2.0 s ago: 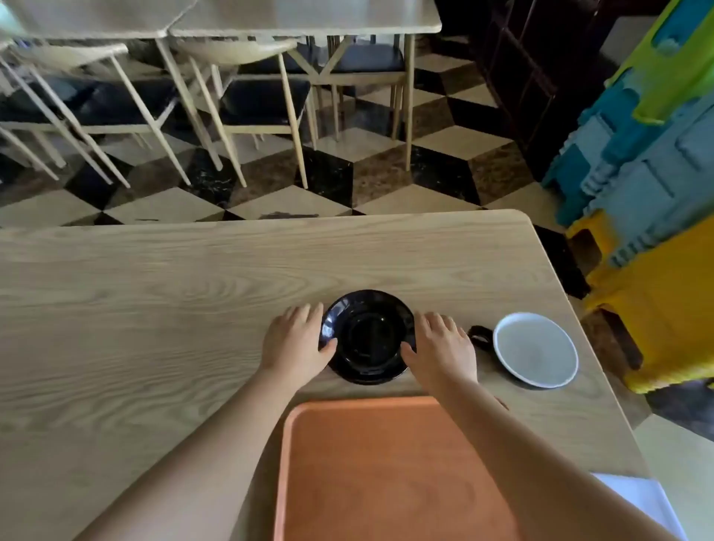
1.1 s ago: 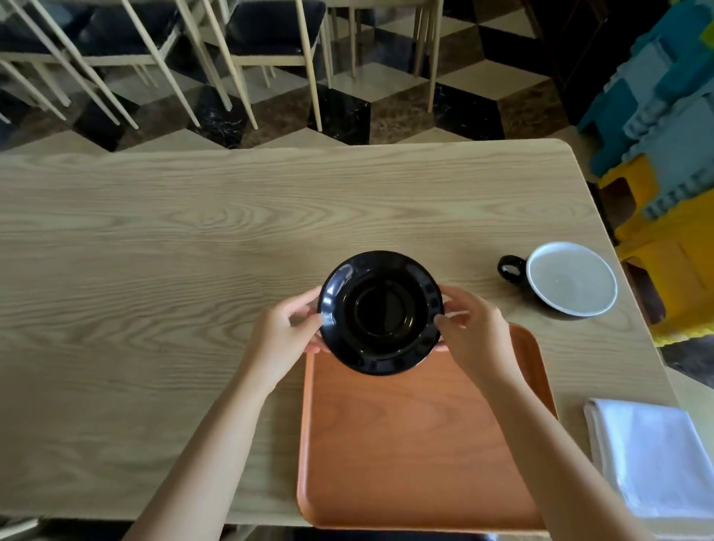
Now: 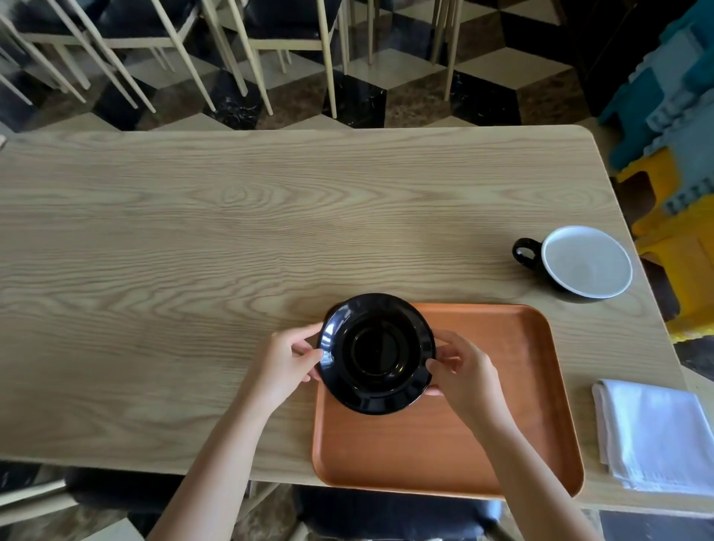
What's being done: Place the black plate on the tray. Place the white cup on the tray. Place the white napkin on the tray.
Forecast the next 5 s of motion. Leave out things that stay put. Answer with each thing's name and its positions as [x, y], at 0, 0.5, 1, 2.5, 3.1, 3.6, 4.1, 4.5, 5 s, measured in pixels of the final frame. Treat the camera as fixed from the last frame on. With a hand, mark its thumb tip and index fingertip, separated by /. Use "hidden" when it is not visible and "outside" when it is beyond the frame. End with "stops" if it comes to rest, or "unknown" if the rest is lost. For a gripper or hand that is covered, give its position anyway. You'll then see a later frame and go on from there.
white cup with black handle: [585, 263] [585, 263] [585, 263] [530, 338] [529, 326] stops
folded white napkin: [656, 435] [656, 435] [656, 435] [656, 435] [656, 435] [656, 435] [639, 432] [650, 441] [625, 440]
left hand: [319, 351]/[323, 320] [374, 307]/[372, 303] [542, 293]/[553, 244] [499, 375]/[485, 341] [508, 360]/[485, 329] [614, 457]/[614, 410] [613, 509]/[610, 446] [654, 481]/[628, 448] [602, 454]/[576, 404]
right hand: [433, 363]/[423, 335] [479, 338]/[471, 324] [585, 330]/[614, 276] [552, 389]/[556, 327] [549, 375]/[552, 317] [677, 443]/[662, 408] [687, 459]/[672, 438] outside/[703, 435] outside

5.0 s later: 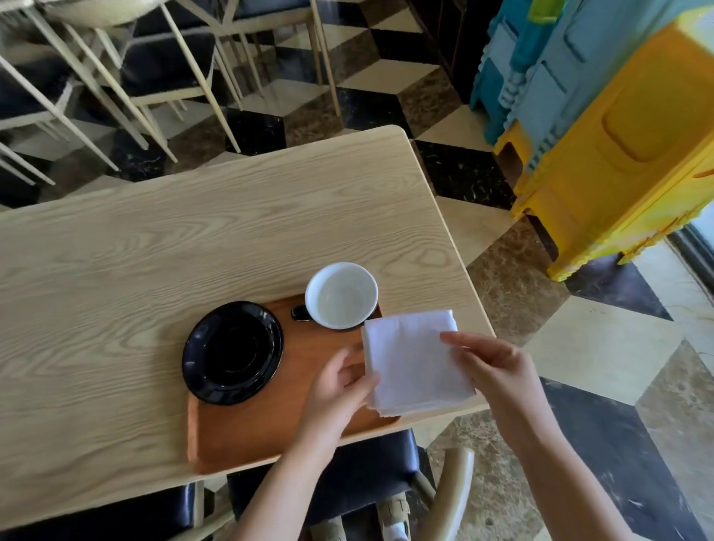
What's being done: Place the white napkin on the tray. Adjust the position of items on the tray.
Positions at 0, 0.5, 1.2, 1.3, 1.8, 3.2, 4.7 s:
black plate: [232, 352] [232, 352] [232, 352] [232, 352] [232, 352] [243, 382] [231, 385]
white cup with black handle: [341, 296] [341, 296] [341, 296] [341, 296] [341, 296] [341, 296] [324, 308]
folded white napkin: [416, 361] [349, 386] [351, 386] stops
left hand: [384, 375]/[369, 344] [329, 412]/[320, 364] [338, 427]/[333, 384] [336, 423]/[332, 383] [266, 419]/[263, 376] [211, 475]/[215, 437] [300, 324]/[290, 288]
right hand: [455, 350]/[441, 338] [384, 394]/[366, 362] [381, 397]/[372, 372] [381, 395]/[374, 371] [309, 403]/[297, 374] [278, 449]/[269, 417] [358, 308]/[348, 274]

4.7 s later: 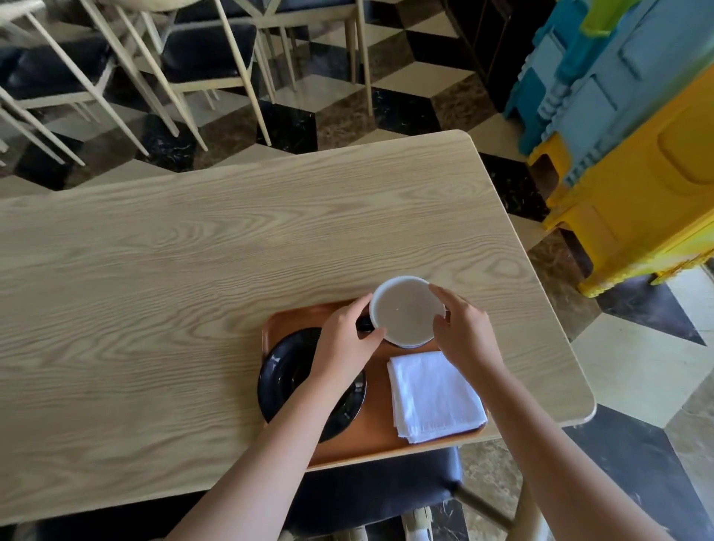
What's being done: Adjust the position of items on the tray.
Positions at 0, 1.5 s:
folded white napkin: [436, 395] [417, 392]
left hand: [384, 327]/[372, 289] [417, 437]/[413, 395]
right hand: [446, 315]/[433, 280] [444, 407]/[441, 376]

